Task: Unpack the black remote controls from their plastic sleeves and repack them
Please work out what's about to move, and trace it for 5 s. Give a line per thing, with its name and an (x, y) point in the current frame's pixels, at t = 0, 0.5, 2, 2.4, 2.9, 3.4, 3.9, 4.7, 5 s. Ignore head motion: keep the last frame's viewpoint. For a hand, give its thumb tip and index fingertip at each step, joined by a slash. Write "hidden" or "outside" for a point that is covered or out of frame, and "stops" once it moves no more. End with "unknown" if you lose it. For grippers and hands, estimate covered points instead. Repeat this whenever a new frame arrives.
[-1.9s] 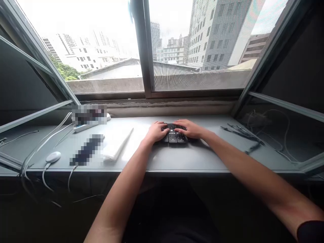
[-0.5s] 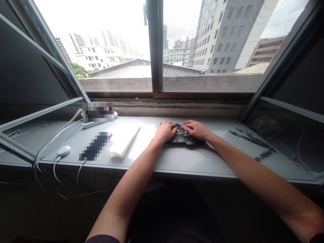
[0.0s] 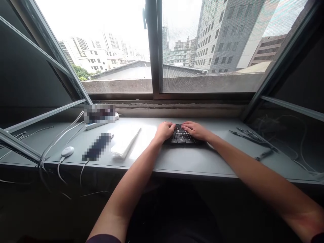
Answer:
left hand: (174, 124)/(176, 127) (155, 123)/(152, 120) (143, 125)/(144, 116) (150, 127)/(139, 125) (154, 123)/(147, 117) (143, 133)/(141, 128) (143, 134)/(141, 128) (139, 135)/(133, 136) (135, 134)/(133, 135)

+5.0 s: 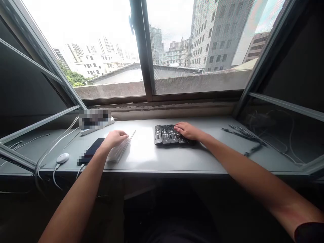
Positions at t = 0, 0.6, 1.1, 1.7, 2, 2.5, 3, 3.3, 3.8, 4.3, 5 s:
clear plastic sleeve: (122, 144) (157, 115) (154, 118) (152, 120) (151, 120) (152, 120) (151, 120) (151, 119) (151, 120) (151, 119) (154, 119)
left hand: (129, 137)/(127, 139) (152, 111)/(152, 113) (150, 115)/(150, 117) (161, 117)/(162, 119) (157, 115)/(159, 120) (157, 115)/(158, 118) (158, 116)/(156, 118) (159, 116)/(157, 119) (160, 117)/(158, 120) (159, 116)/(158, 119) (155, 115)/(158, 117)
right hand: (175, 129)/(172, 129) (169, 133)/(168, 118) (167, 122)/(162, 121) (167, 125)/(163, 125) (167, 125)/(162, 122) (165, 128)/(159, 123) (165, 128)/(159, 121) (165, 128)/(159, 121) (165, 127)/(161, 124) (164, 129)/(159, 124) (163, 131)/(159, 126)

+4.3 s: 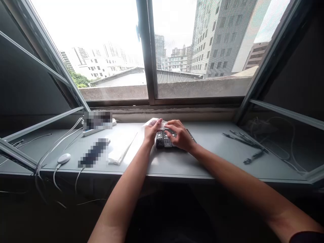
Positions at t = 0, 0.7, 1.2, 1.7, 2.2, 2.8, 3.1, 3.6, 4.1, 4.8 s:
black remote control: (191, 142) (191, 142) (191, 142) (191, 142) (191, 142) (191, 142) (191, 142) (191, 142) (191, 142) (191, 134)
left hand: (162, 120)/(161, 122) (158, 119)/(161, 120) (145, 120)/(147, 118) (140, 121)/(144, 117) (140, 119)/(146, 117) (157, 118)/(157, 116) (154, 119)/(155, 116) (155, 119)/(154, 117) stops
right hand: (167, 132)/(162, 128) (166, 134)/(161, 130) (166, 134)/(161, 132) (166, 133)/(163, 133) (165, 133)/(162, 134) (164, 137)/(161, 124) (164, 138)/(159, 127) (164, 138)/(158, 130) (185, 125)/(187, 122) (187, 129)/(189, 130)

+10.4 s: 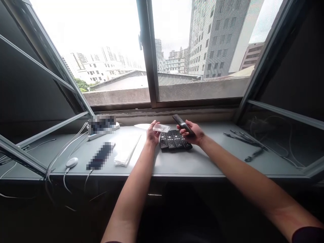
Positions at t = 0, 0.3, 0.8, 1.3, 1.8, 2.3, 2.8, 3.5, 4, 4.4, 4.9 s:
black remote control: (183, 126) (184, 124) (185, 124) (183, 124) (178, 125) (180, 127) (178, 124) (179, 125) (175, 130) (174, 134) (175, 133)
left hand: (156, 121)/(155, 121) (156, 121)/(155, 121) (154, 121)/(153, 120) (154, 121)/(154, 120) (156, 121)/(155, 120) (156, 121)/(157, 121) (157, 121)/(157, 121) (155, 121)/(156, 121) (146, 121)/(148, 122) (148, 120)/(150, 120) (165, 122)/(161, 117)
right hand: (185, 122)/(179, 122) (185, 120)/(179, 122) (187, 119)/(182, 120) (186, 119)/(181, 121) (180, 125)/(178, 123) (175, 132)/(175, 126) (176, 126)/(174, 126) (180, 122)/(177, 127) (174, 129)/(175, 132) (172, 133)/(173, 135) (173, 131)/(172, 133)

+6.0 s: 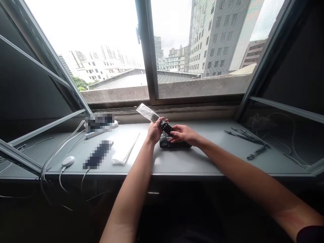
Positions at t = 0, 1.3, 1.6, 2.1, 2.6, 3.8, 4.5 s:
clear plastic sleeve: (150, 115) (165, 111) (161, 110) (163, 110) (172, 111) (173, 118) (177, 124)
black remote control: (164, 126) (167, 114) (163, 114) (163, 115) (170, 114) (173, 119) (176, 122)
left hand: (161, 118)/(160, 117) (175, 128)/(176, 121) (174, 128)/(173, 119) (167, 125)/(167, 122) (164, 127)/(164, 127) (170, 134)/(174, 121) (166, 123)/(174, 124)
right hand: (169, 133)/(170, 131) (173, 129)/(176, 121) (173, 131)/(174, 118) (171, 130)/(173, 118) (171, 130)/(173, 116) (175, 124)/(175, 113) (180, 118)/(178, 120)

